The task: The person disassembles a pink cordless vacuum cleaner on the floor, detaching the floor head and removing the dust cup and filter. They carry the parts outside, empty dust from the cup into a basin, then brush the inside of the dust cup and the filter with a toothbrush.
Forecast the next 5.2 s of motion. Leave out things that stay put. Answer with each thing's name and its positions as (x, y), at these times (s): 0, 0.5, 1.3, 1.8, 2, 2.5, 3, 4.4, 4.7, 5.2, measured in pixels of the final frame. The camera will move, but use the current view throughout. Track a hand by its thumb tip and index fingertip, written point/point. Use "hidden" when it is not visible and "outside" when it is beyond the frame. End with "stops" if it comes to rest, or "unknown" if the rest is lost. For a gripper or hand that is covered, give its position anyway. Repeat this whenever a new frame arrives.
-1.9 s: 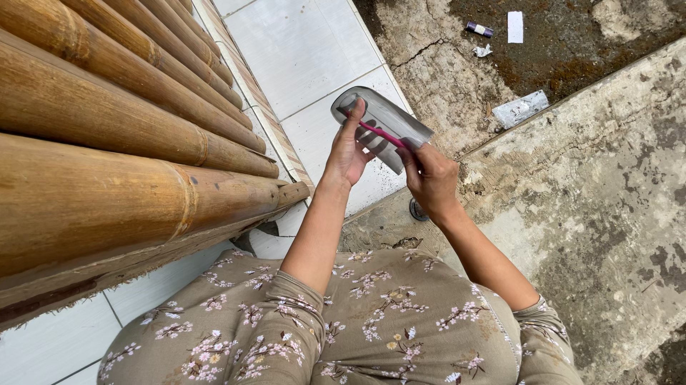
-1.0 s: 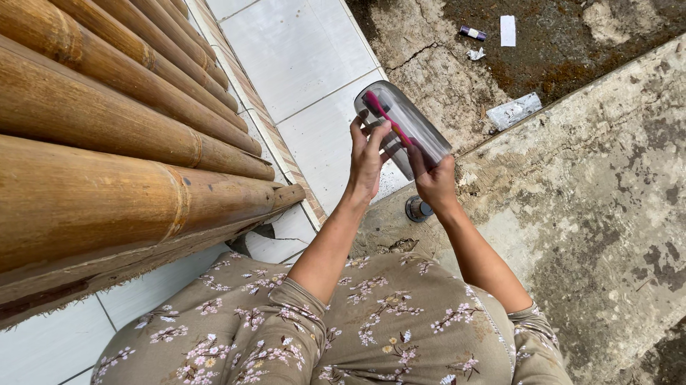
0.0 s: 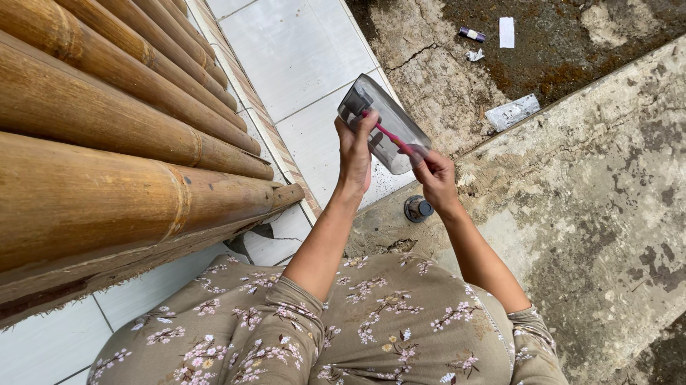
transparent gray dust cup: (385, 124) (389, 128) (393, 135) (391, 131) (391, 127) (390, 132) (371, 122) (393, 171) (396, 235) (393, 234)
pink toothbrush: (394, 140) (390, 135) (386, 145) (399, 146) (404, 129) (377, 146) (388, 150) (445, 167) (430, 191) (424, 188)
left hand: (373, 117)/(362, 108) (380, 123)/(359, 115) (391, 130)/(377, 119) (384, 125)/(376, 110) (378, 122)/(382, 108) (368, 134)/(382, 123) (358, 125)/(355, 101) (408, 189)/(383, 147) (398, 255)/(397, 212) (395, 254)/(397, 212)
right hand: (414, 156)/(404, 151) (403, 159)/(397, 152) (400, 162)/(398, 152) (406, 157)/(402, 154) (412, 152)/(408, 149) (400, 155)/(398, 171) (402, 162)/(399, 167) (445, 194)/(446, 189) (414, 216)/(437, 202) (415, 208)/(433, 198)

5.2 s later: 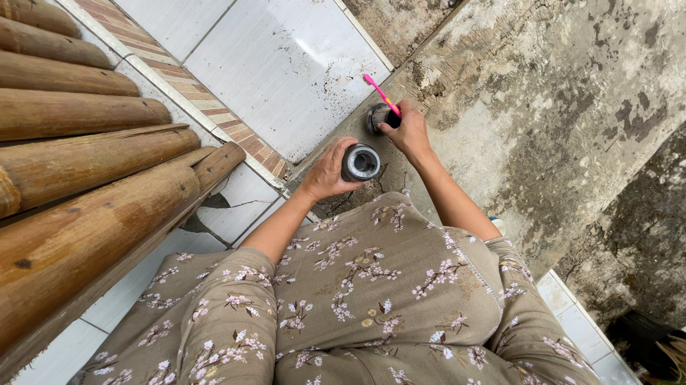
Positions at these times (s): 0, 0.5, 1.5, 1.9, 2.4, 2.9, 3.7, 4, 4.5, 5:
transparent gray dust cup: (360, 164) (275, 184) (245, 202) (249, 200) (286, 157) (287, 123) (258, 199) (249, 202) stops
pink toothbrush: (385, 98) (331, 77) (324, 65) (357, 81) (351, 106) (327, 115) (357, 132) (353, 141) (355, 60) (360, 37)
black-rimmed pleated vacuum filter: (383, 119) (306, 104) (295, 99) (345, 121) (344, 152) (344, 152) (344, 152) (343, 151) (320, 86) (307, 56)
left hand: (366, 184)/(358, 140) (294, 201)/(258, 165) (288, 219)/(244, 201) (277, 225)/(220, 209) (306, 175)/(268, 140) (301, 147)/(271, 98) (282, 209)/(245, 176) (280, 227)/(232, 199) (349, 122)/(291, 77) (346, 75)/(294, 30)
right hand: (379, 124)/(396, 107) (320, 100)/(324, 100) (319, 91)/(315, 86) (350, 123)/(359, 106) (361, 112)/(356, 104) (340, 120)/(322, 110) (361, 148)/(370, 126) (358, 156)/(365, 133) (353, 91)/(343, 71) (356, 67)/(347, 33)

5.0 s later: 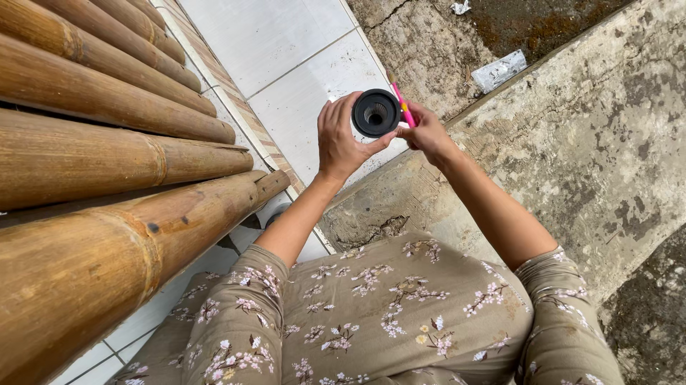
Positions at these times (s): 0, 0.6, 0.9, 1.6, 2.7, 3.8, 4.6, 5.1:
pink toothbrush: (404, 107) (400, 94) (392, 103) (386, 112) (395, 128) (418, 108) (422, 95) (386, 156)
black-rimmed pleated vacuum filter: (375, 113) (371, 104) (368, 104) (373, 111) (367, 111) (377, 122) (381, 116) (393, 110)
left hand: (394, 134)/(359, 93) (383, 128)/(352, 86) (379, 129)/(349, 87) (374, 136)/(353, 90) (368, 136)/(346, 90) (378, 149)/(357, 102) (385, 142)/(358, 97) (362, 134)/(363, 130)
right hand: (396, 130)/(394, 103) (410, 106)/(410, 93) (398, 112)/(396, 101) (403, 112)/(392, 109) (412, 127)/(406, 122) (429, 108)/(423, 100) (403, 115)/(406, 117) (385, 135)/(391, 131)

